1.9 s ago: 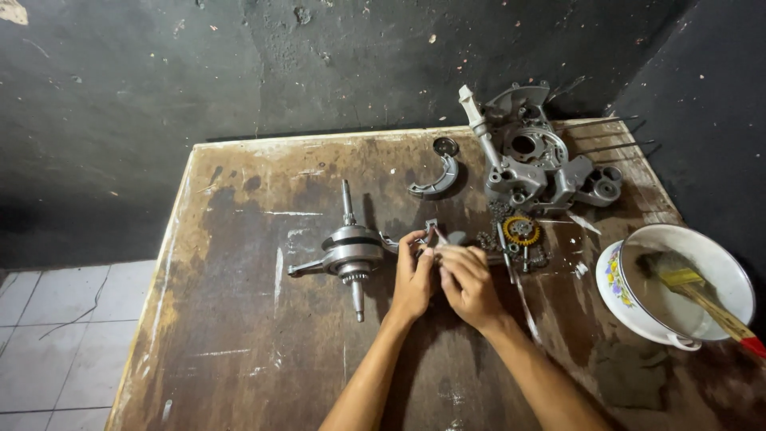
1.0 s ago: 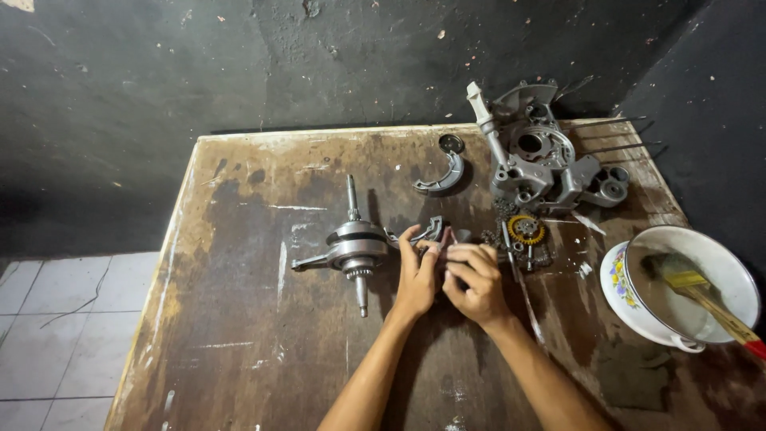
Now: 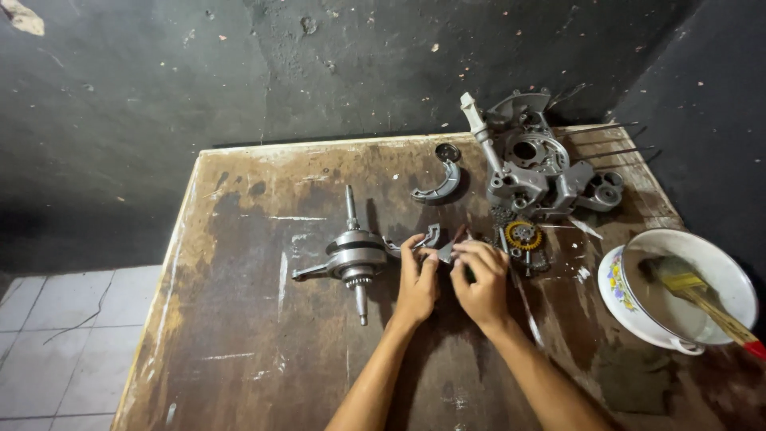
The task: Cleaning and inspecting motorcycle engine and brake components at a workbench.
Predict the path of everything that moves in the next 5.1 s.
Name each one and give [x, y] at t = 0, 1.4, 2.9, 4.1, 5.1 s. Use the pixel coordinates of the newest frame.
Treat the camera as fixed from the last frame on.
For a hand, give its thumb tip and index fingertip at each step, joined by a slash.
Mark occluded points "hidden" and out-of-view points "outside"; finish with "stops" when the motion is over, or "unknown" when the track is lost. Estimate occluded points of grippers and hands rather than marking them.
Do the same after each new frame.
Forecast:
small reddish sandpaper piece: [461, 235] [450, 241] [456, 241] [445, 253] [447, 249]
left hand: [433, 257]/[425, 238] [432, 256]/[427, 237] [437, 261]/[431, 252] stops
right hand: [457, 261]/[456, 257] [450, 267]/[447, 263] [455, 276]/[456, 272] [448, 292]/[454, 288] [452, 281]/[455, 279]

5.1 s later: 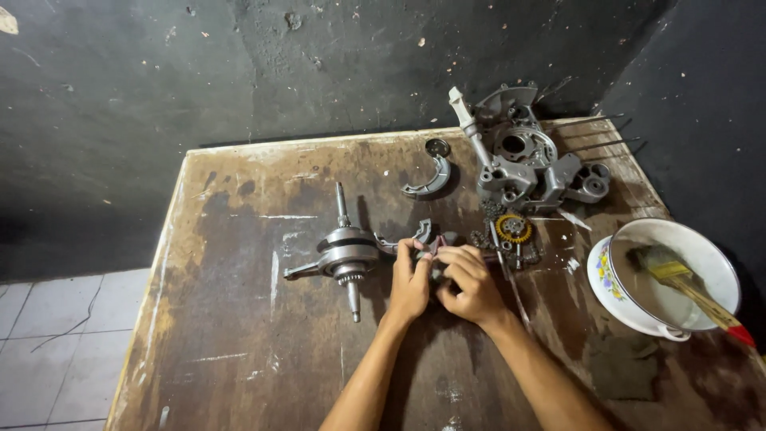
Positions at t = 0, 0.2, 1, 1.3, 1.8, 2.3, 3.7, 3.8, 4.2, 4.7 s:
small reddish sandpaper piece: [439, 244] [455, 237] [449, 237] [454, 234] [449, 238] [443, 241] [454, 238] [448, 241] stops
right hand: [445, 277]/[448, 274] [455, 261]/[457, 257] [450, 261]/[445, 246] [451, 259]/[450, 251] [447, 272]/[444, 261] [445, 276]/[443, 270] [448, 260]/[450, 254] [443, 277]/[441, 268] [443, 267]/[445, 258] [441, 276]/[439, 263]

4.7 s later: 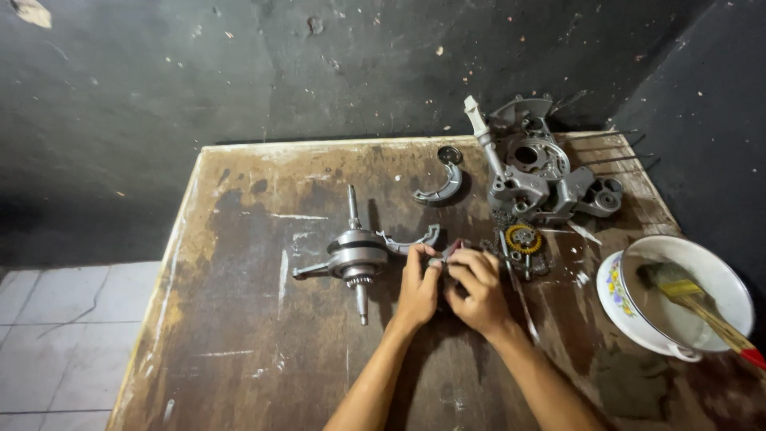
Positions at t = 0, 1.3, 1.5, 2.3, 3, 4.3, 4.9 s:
right hand: [450, 281]/[448, 269] [455, 264]/[458, 258] [447, 275]/[452, 270] [452, 276]/[456, 276] [443, 287]/[445, 279] [447, 280]/[449, 274] [449, 281]/[451, 274]

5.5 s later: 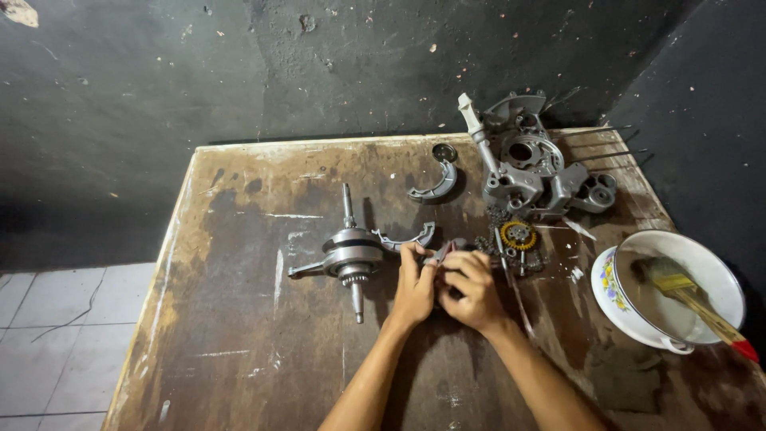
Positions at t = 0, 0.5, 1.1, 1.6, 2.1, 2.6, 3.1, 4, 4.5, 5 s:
right hand: [442, 283]/[441, 279] [453, 262]/[457, 258] [450, 267]/[452, 262] [445, 286]/[445, 275] [446, 285]/[445, 278] [457, 259]/[459, 256] [454, 263]/[455, 258] [453, 262]/[454, 258] [448, 276]/[450, 271] [455, 262]/[458, 258]

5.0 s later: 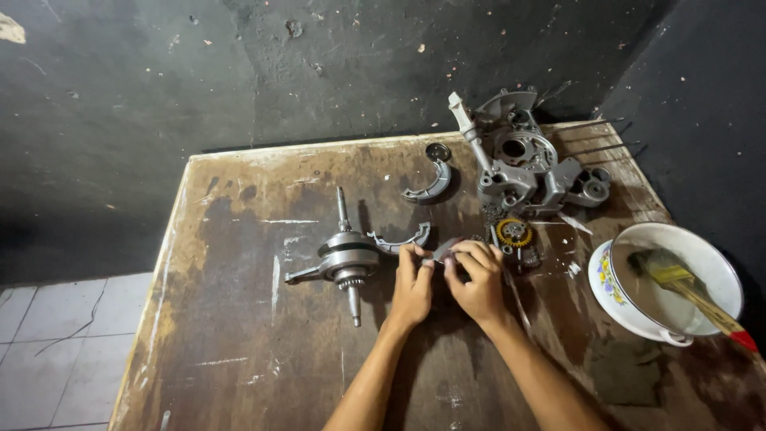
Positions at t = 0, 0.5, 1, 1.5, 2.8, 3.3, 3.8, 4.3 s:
small reddish sandpaper piece: [454, 244] [449, 245] [445, 241] [452, 234] [440, 252] [450, 244] [441, 249] [445, 243]
right hand: [448, 262]/[451, 258] [442, 275]/[441, 268] [442, 269]/[437, 259] [444, 258]/[442, 250] [440, 286]/[440, 279] [445, 267]/[446, 263] [441, 278]/[441, 270] [443, 265]/[441, 258]

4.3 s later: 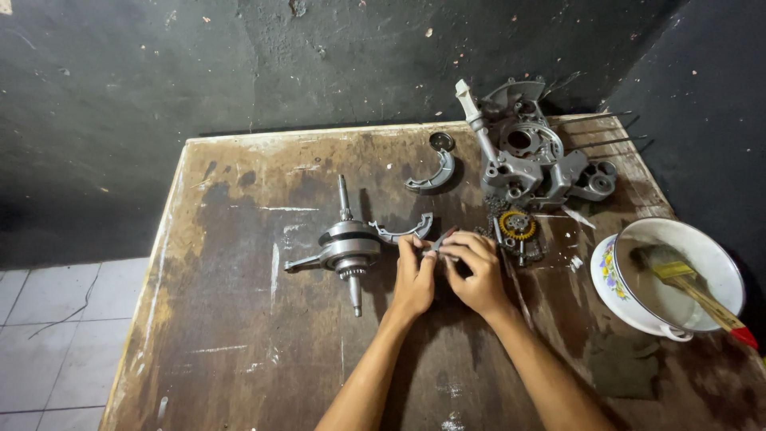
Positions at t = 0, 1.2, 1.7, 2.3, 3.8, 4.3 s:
right hand: [446, 257]/[444, 250] [444, 256]/[445, 250] [451, 245]/[454, 242] [450, 253]/[452, 240] [445, 276]/[443, 261] [446, 280]/[444, 267]

